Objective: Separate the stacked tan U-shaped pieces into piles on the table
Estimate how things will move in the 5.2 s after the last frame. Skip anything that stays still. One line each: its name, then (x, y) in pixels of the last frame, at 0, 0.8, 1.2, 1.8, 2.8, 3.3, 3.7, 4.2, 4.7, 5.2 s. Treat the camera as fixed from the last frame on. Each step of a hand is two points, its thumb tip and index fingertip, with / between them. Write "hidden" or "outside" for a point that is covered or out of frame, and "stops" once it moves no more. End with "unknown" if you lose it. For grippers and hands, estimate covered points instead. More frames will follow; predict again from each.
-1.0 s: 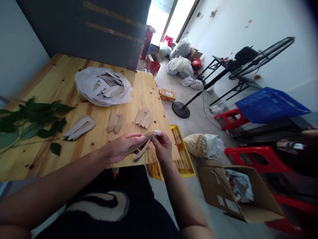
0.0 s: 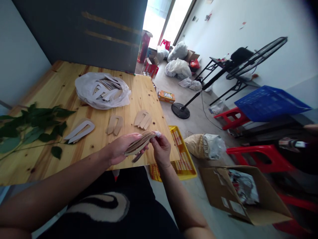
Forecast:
stack of tan U-shaped pieces: (141, 144) (140, 144) (140, 144) (139, 145) (143, 143) (125, 142) (114, 128) (115, 125) (114, 126) (118, 120)
left hand: (142, 136)/(148, 141) (144, 136)/(146, 142) (142, 136)/(146, 142) (143, 137)/(147, 142) (142, 153)/(141, 148) (123, 141)/(125, 141) (110, 124)/(112, 121) (111, 120)/(113, 117) (111, 121)/(112, 120) (75, 131)/(75, 126)
right hand: (151, 139)/(152, 133) (150, 139)/(150, 133) (150, 140)/(151, 134) (150, 139)/(151, 133) (146, 140)/(148, 135) (134, 136)/(134, 135) (115, 117)/(119, 117) (119, 115)/(121, 116) (119, 116)/(120, 115) (94, 124)/(96, 125)

